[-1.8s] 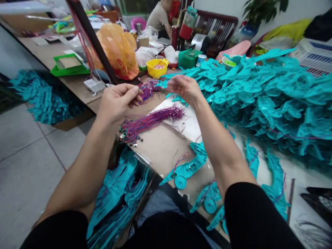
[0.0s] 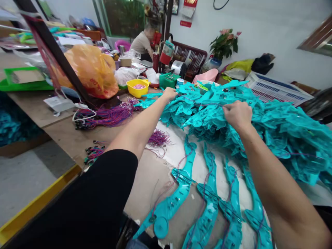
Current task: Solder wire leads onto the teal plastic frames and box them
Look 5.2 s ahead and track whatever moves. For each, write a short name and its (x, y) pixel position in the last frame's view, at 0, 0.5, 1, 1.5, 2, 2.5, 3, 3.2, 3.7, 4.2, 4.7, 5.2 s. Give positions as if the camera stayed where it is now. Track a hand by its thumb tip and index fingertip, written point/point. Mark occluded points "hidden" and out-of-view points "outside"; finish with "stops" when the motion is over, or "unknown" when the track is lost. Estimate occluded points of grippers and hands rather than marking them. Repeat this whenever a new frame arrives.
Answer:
red and blue wire lead: hidden hidden hidden (119, 107) (121, 107) (99, 82) (120, 96) (125, 93) (138, 75) (187, 101) (203, 107) (197, 101)
right hand: (223, 107)/(222, 109) (165, 128)/(163, 129) (149, 136)/(148, 129) (132, 123)/(134, 123) (137, 113)/(141, 116) (132, 108)/(136, 107) (144, 111)/(149, 112) (151, 110)/(155, 110) (166, 109)/(170, 112) (225, 122)/(222, 118) (231, 118)/(228, 115) (186, 128)/(182, 123)

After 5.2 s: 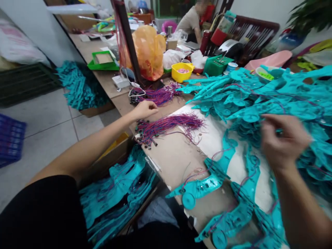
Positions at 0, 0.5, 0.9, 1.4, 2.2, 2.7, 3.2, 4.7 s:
red and blue wire lead: hidden hidden (169, 110) (180, 108) (206, 68) (214, 63) (241, 83) hidden
left hand: (158, 110)/(157, 111) (153, 122)/(153, 123) (161, 115)/(158, 115) (168, 108)/(165, 109) (188, 39)/(191, 51) (186, 18)/(208, 36) (202, 52)/(201, 58) (155, 128)/(149, 131)
right hand: (241, 125)/(235, 119) (175, 123)/(173, 118) (179, 111)/(177, 112) (193, 106)/(192, 107) (207, 102)/(208, 110) (209, 101)/(213, 105) (300, 137)/(282, 138) (182, 134)/(180, 134)

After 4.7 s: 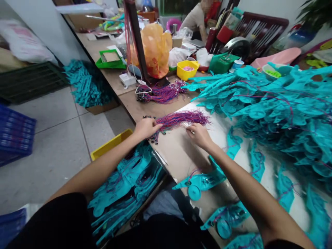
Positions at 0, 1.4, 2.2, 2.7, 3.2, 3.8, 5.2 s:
red and blue wire lead: (174, 126) (212, 105) (275, 95) hidden hidden hidden hidden
red and blue wire lead: hidden hidden hidden hidden (189, 114) (210, 79) hidden
left hand: (163, 125)/(157, 127) (184, 88)/(181, 89) (217, 86)/(216, 86) (165, 125)/(157, 127) (177, 104)/(176, 107) (199, 64)/(195, 72) (164, 110)/(162, 112)
right hand: (189, 130)/(186, 131) (251, 129)/(244, 131) unknown

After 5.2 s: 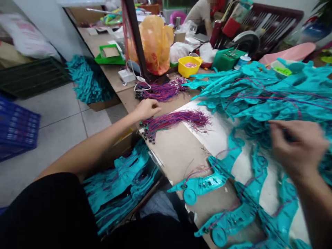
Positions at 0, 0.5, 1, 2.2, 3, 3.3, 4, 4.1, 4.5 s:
small bunch of red and blue wire leads: hidden hidden (153, 121) (164, 101) (173, 101) (165, 110) (167, 109) (165, 109) (160, 114)
left hand: (161, 108)/(159, 110) (149, 123)/(149, 125) (153, 120)/(151, 123) (159, 89)/(161, 93) (151, 90)/(154, 93) (152, 113)/(156, 115) (150, 111)/(154, 113) stops
right hand: (249, 128)/(247, 125) (187, 127)/(184, 128) (158, 122)/(154, 117) (172, 107)/(169, 106) (193, 107)/(194, 108) (174, 105)/(175, 109) (182, 102)/(183, 98) (180, 98)/(185, 100) (168, 114)/(166, 115)

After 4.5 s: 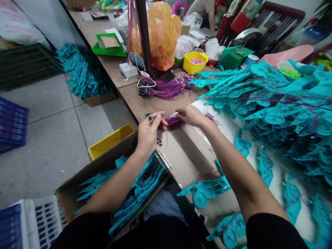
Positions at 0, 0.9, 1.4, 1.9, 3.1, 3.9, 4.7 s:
small bunch of red and blue wire leads: (170, 116) (179, 113) (179, 112) (174, 109) (176, 101) (198, 97) (206, 94)
left hand: (162, 113)/(164, 113) (159, 122)/(152, 118) (172, 122)/(170, 125) (161, 114)/(161, 111) (167, 96)/(170, 98) (189, 82)/(193, 79) (205, 82)/(208, 81)
right hand: (177, 115)/(175, 116) (200, 99)/(200, 103) (191, 107)/(192, 110) (185, 113)/(184, 113) (184, 104)/(182, 106) (206, 102)/(208, 108) (211, 99)/(212, 106)

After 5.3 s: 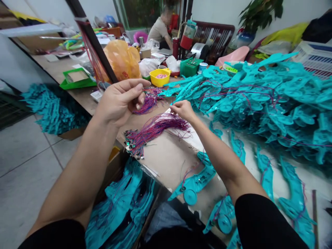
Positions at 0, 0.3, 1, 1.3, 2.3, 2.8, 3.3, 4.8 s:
small bunch of red and blue wire leads: (158, 99) (163, 99) (160, 103) (156, 101) (145, 109) (152, 114) (152, 118) (140, 84)
left hand: (145, 85)/(150, 84) (155, 99)/(156, 99) (148, 98)/(148, 97) (141, 97)/(142, 94) (117, 99)/(118, 98) (128, 111)/(130, 107) (132, 112)/(135, 109) (109, 72)/(113, 67)
right hand: (171, 108)/(171, 112) (173, 107)/(175, 110) (171, 109)/(176, 112) (172, 109)/(176, 111) (172, 111)/(172, 113) (173, 104)/(177, 106) (174, 109)/(177, 108) (165, 106)/(167, 109)

